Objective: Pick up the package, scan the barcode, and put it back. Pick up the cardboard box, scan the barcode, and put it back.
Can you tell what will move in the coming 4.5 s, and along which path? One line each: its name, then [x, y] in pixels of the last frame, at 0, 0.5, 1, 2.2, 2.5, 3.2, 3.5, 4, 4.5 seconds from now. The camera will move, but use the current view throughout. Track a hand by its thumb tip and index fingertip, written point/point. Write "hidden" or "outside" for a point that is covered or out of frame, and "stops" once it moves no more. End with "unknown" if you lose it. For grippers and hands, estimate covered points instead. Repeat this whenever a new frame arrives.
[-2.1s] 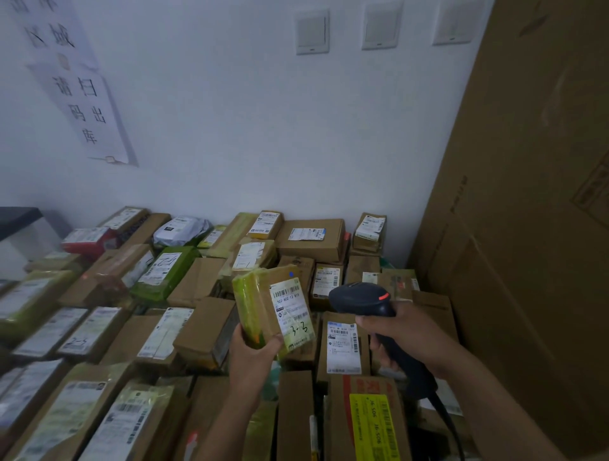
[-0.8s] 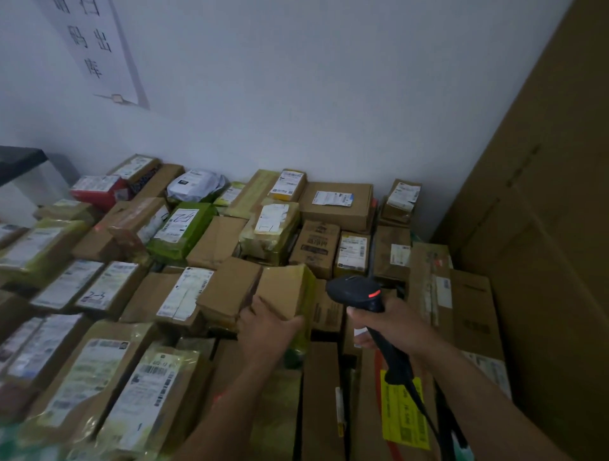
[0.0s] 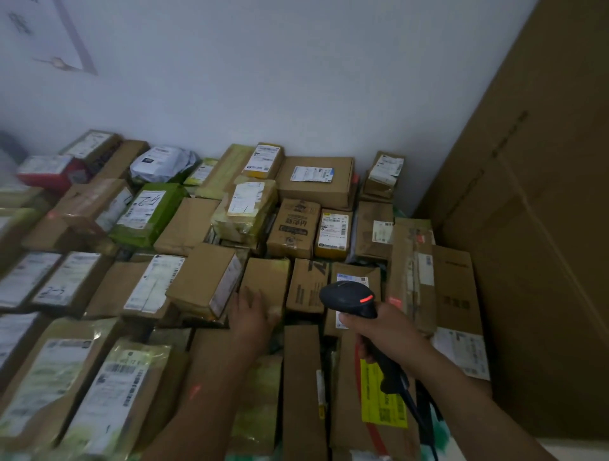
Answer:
black handheld barcode scanner: [362, 314] [342, 373] [343, 416] [335, 387] [344, 402] [336, 406] [332, 404] [336, 400] [320, 420]
small box with yellow tape: [264, 288] [259, 303] stops
yellow-wrapped package with 010 label: [257, 404] [257, 404] [253, 418] [219, 459] [173, 450] outside outside outside outside
left hand: [275, 310]/[254, 287] [279, 409]/[233, 386] [283, 429]/[215, 404] [232, 402]/[204, 360] [215, 399]/[160, 364] [221, 404]/[168, 363] [230, 402]/[181, 363] [252, 405]/[245, 368] [252, 438]/[205, 395]
right hand: [340, 317]/[351, 336] [319, 382]/[334, 404] [321, 422]/[331, 439] [305, 394]/[308, 382] [311, 402]/[316, 409] [302, 407]/[313, 415] [298, 404]/[300, 391] [311, 417]/[310, 384] [293, 420]/[297, 404]

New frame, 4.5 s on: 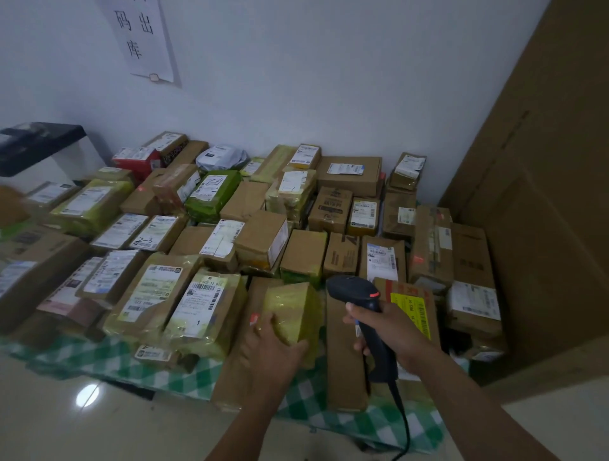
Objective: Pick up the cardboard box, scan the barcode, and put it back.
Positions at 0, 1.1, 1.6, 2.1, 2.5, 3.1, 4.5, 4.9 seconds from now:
black handheld barcode scanner: [364, 310] [315, 327] [312, 314] [335, 288] [347, 274] [349, 281] [323, 296] [323, 304]
yellow-wrapped package with 010 label: [291, 318] [302, 342] stops
long cardboard box with red sticker: [244, 342] [257, 329] [248, 325] [277, 271] [291, 258] [221, 231] [256, 314] [256, 322]
left hand: [307, 339]/[269, 308] [271, 371]/[235, 343] [258, 367]/[220, 338] [254, 318]/[258, 297] [296, 314]/[267, 263] [256, 287]/[200, 245] [265, 373]/[236, 327] [265, 367]/[244, 334]
right hand: [345, 306]/[346, 302] [293, 328]/[297, 333] [291, 313]/[293, 321] [323, 283]/[313, 297] [330, 273]/[322, 273] [328, 285]/[333, 299] [302, 294]/[309, 307] [301, 305]/[308, 317]

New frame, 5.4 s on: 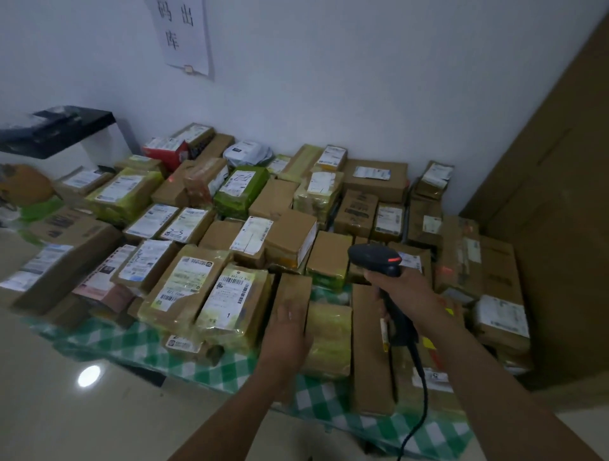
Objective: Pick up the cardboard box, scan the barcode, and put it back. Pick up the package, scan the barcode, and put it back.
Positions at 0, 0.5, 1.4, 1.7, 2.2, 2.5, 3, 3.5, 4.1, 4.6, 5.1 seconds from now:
black handheld barcode scanner: [383, 274] [427, 183] [442, 198] [438, 197] [444, 190] [463, 178] [436, 204] [426, 226] [423, 218] [425, 214] [449, 203]
long cardboard box with red sticker: [288, 318] [302, 298] hidden hidden hidden hidden hidden hidden hidden hidden hidden
wide flat cardboard box: [375, 179] [375, 179] [371, 179] [368, 180] [381, 169] [397, 165] [377, 214] [370, 222] [351, 197] [348, 198] [366, 227]
left hand: [306, 327]/[297, 297] [350, 220]/[350, 200] [401, 205]/[410, 180] [396, 200]/[401, 175] [401, 180]/[406, 158] [398, 182]/[406, 152] [370, 230]/[360, 189] [356, 236]/[341, 217] [342, 219]/[320, 199] [343, 220]/[320, 198] [353, 226]/[344, 221]
right hand: [364, 273]/[373, 293] [414, 184]/[416, 194] [432, 197]/[431, 203] [428, 195]/[427, 203] [433, 186]/[431, 195] [454, 173]/[444, 179] [426, 196]/[417, 208] [411, 221]/[408, 230] [408, 213]/[407, 223] [409, 209]/[409, 222] [432, 199]/[432, 212]

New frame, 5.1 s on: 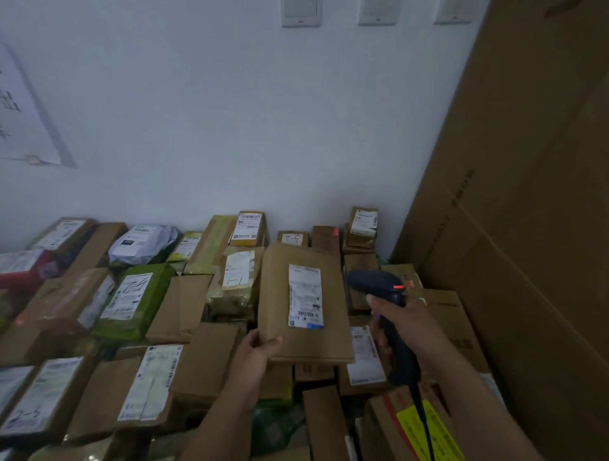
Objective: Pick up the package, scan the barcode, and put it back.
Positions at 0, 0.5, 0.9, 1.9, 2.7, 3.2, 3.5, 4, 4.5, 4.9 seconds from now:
black handheld barcode scanner: [386, 300] [367, 261] [373, 239] [385, 241] [395, 244] [401, 269] [400, 270] [393, 264] [395, 223] [384, 241]
wide flat cardboard box: [304, 302] [334, 342] [327, 347] stops
small reddish-brown box with red sticker: [325, 239] [325, 239] [325, 239] [333, 217] [361, 222] [324, 232] [313, 234] [321, 228] [342, 199] [343, 205]
left hand: [283, 339]/[272, 329] [300, 342]/[299, 329] [323, 257]/[319, 250] [338, 234]/[314, 230] [369, 270]/[353, 253] [319, 273]/[297, 252] [309, 276]/[287, 257] [313, 272]/[293, 255] [329, 240]/[317, 236] [332, 242]/[313, 232]
right hand: [365, 298]/[370, 314] [351, 257]/[355, 271] [362, 236]/[364, 249] [373, 236]/[371, 246] [384, 244]/[377, 243] [382, 266]/[383, 279] [383, 267]/[385, 283] [376, 261]/[379, 276] [382, 221]/[383, 233] [373, 240]/[375, 249]

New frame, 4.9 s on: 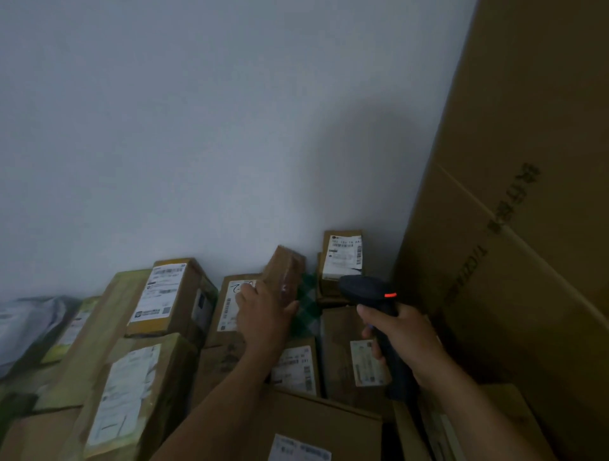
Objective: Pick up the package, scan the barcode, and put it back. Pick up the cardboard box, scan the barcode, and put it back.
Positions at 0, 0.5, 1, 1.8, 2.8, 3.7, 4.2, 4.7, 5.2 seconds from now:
black handheld barcode scanner: [376, 306] [359, 313] [319, 318] [323, 320] [323, 328] [306, 327] [290, 339] [313, 324] [343, 321]
small reddish-brown box with red sticker: [283, 276] [294, 298] [297, 293] stops
small cardboard box marked 5-2: [234, 306] [234, 306] [239, 302] [252, 306] [259, 308] [238, 283] [221, 303] [229, 284] [253, 299]
left hand: [295, 298]/[265, 284] [290, 306]/[285, 300] [265, 326]/[210, 305] [254, 326]/[246, 309] [252, 325]/[248, 323] [206, 273]/[201, 256] [201, 285]/[195, 261] [206, 277]/[194, 260] [232, 301]/[227, 292]
right hand: [357, 308]/[362, 322] [342, 312]/[346, 323] [301, 322]/[310, 338] [308, 320]/[313, 335] [309, 321]/[311, 349] [289, 347]/[301, 341] [273, 367]/[285, 342] [299, 342]/[310, 342] [325, 330]/[339, 353]

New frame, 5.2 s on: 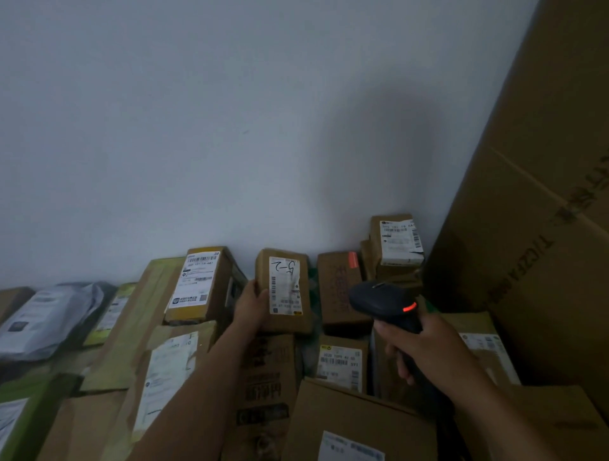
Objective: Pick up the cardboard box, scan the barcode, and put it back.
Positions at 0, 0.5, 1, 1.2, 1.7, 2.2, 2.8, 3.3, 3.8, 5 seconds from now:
black handheld barcode scanner: [392, 314] [409, 350] outside outside [443, 383] [416, 333] [392, 393] outside outside [243, 318]
wide flat cardboard box: [360, 430] [360, 430] outside outside [304, 332] [302, 280] [302, 289] stops
left hand: [265, 290]/[258, 282] [286, 323]/[282, 300] outside/[283, 453] outside [270, 351]/[263, 360] [301, 303]/[300, 313] [255, 363]/[257, 367] outside outside [218, 302]/[172, 292]
right hand: [373, 322]/[387, 347] [384, 350]/[395, 378] outside outside [408, 376]/[414, 385] [393, 329]/[396, 342] [356, 390]/[373, 423] outside outside [228, 328]/[237, 348]

